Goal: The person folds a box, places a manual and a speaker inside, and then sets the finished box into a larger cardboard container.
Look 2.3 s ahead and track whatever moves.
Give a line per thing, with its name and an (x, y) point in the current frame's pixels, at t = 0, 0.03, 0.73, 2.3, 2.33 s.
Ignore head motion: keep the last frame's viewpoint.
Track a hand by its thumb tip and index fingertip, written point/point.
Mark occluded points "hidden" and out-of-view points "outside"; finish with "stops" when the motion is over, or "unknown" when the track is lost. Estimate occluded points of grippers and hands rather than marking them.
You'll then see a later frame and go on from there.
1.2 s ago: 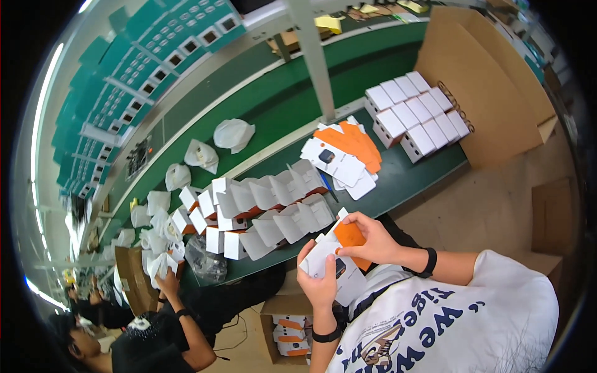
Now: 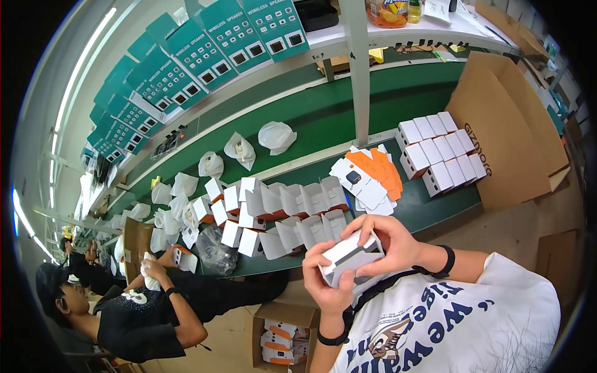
small white and orange product box: (352, 257) (353, 257) (334, 259) (277, 279) (275, 274)
left hand: (351, 268)/(325, 261) (351, 267)/(327, 262) (338, 268)/(305, 260) (271, 282)/(276, 272) (270, 279)/(275, 270)
right hand: (360, 276)/(361, 243) (361, 276)/(361, 244) (343, 274)/(345, 257) (296, 304)/(277, 279) (297, 305)/(277, 281)

